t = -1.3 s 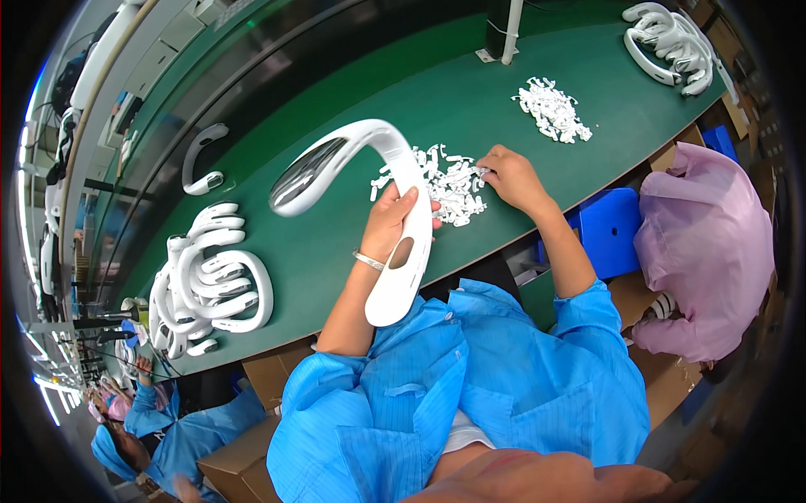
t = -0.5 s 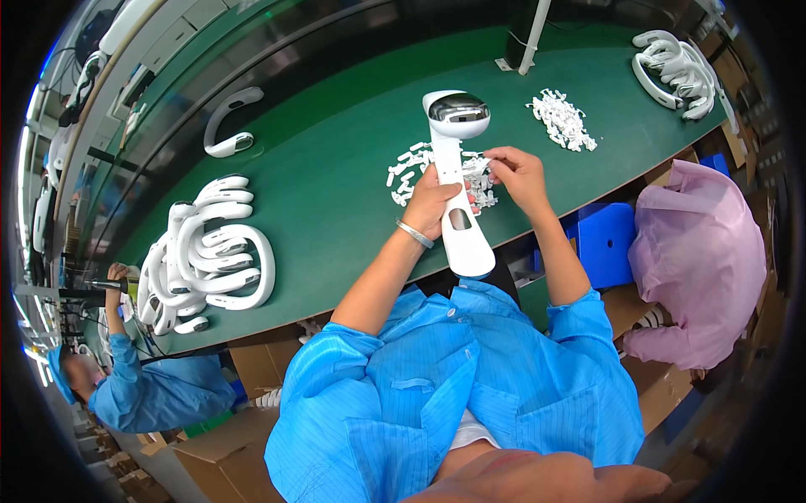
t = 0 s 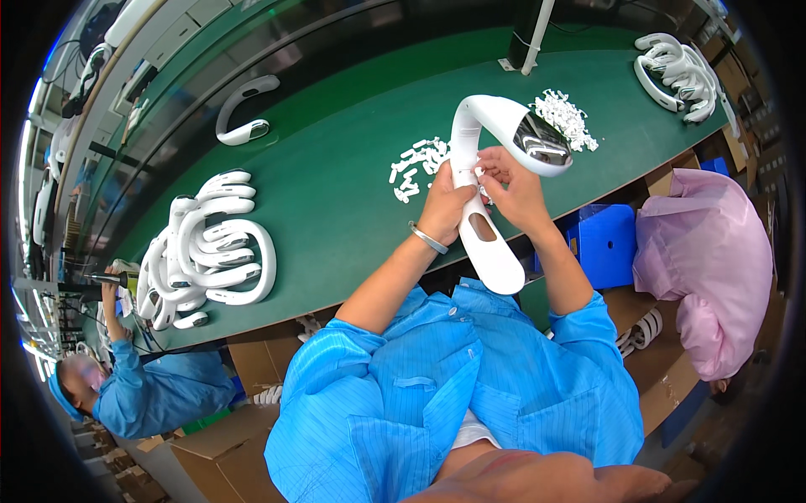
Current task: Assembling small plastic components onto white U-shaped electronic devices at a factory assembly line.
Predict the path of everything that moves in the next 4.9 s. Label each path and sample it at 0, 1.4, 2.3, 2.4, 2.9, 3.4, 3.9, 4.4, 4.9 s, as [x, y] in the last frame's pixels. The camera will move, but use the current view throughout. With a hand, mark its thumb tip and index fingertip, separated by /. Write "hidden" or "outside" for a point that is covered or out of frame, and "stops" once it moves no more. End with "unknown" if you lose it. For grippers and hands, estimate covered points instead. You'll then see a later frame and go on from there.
white U-shaped neck fan: [466, 128] [473, 95] [650, 92] stops
white U-shaped neck fan: [223, 117] [223, 117] [276, 90] [274, 93] [347, 92] [443, 168] [484, 182] [490, 190] [453, 200]
small white plastic cover: hidden hidden hidden hidden hidden [582, 106] [494, 153] [487, 180] hidden
left hand: [476, 189]/[472, 162] [488, 128]/[491, 124] [275, 96]/[270, 101] [281, 95]/[274, 99] [367, 84]/[364, 81] [438, 144]/[441, 138] [486, 168]/[483, 156] [495, 189]/[492, 162] [475, 200]/[472, 166]
right hand: [484, 177]/[477, 162] [517, 166]/[506, 161] [611, 108]/[609, 100] [587, 118]/[584, 111] [590, 116]/[589, 115] [589, 106]/[584, 101] [509, 158]/[498, 150] [499, 183]/[497, 171] [487, 214]/[497, 188]

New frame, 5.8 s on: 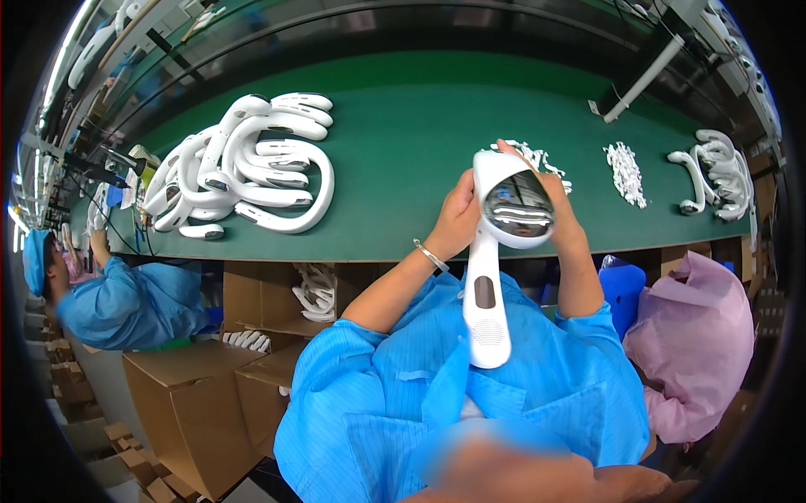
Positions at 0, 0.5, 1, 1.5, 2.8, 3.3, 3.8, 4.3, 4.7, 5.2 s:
white U-shaped neck fan: [486, 176] [529, 227] [539, 193] [530, 150] [545, 156] [548, 150] [713, 184] [702, 183] stops
white U-shaped neck fan: [214, 148] [214, 148] [214, 148] [214, 148] [214, 148] [214, 148] [214, 148] [214, 148] [212, 146] [190, 98]
left hand: [487, 195]/[493, 176] [516, 220]/[521, 211] [518, 215]/[519, 216] [522, 196]/[515, 182] [522, 200]/[525, 185] [522, 182]/[526, 172] [411, 126]/[403, 105] [268, 162]/[236, 152] [214, 145]/[201, 140] [170, 130]/[159, 127]
right hand: [507, 195]/[504, 141] [525, 221]/[526, 203] [565, 168]/[563, 159] [565, 171]/[564, 166] [535, 199]/[536, 198] [546, 209]/[545, 190] [688, 205]/[691, 203] [702, 212]/[693, 214] [695, 218]/[695, 214] [625, 180]/[625, 173]

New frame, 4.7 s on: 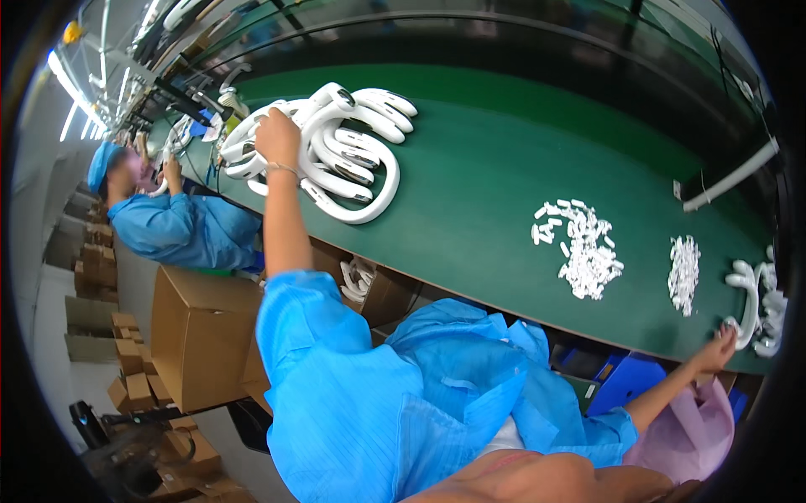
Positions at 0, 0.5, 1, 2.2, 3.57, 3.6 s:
white U-shaped neck fan: [287, 123] [278, 69] [469, 95] [580, 212] [577, 234] [576, 236]
left hand: [289, 123]/[277, 115] [253, 95]/[243, 90] [476, 131]/[471, 105] [567, 241]/[579, 246] [574, 261]/[581, 234] [576, 263]/[583, 237]
right hand: [731, 333]/[733, 328] [678, 271]/[681, 263] [687, 253]/[690, 251] [588, 264]/[588, 258] stops

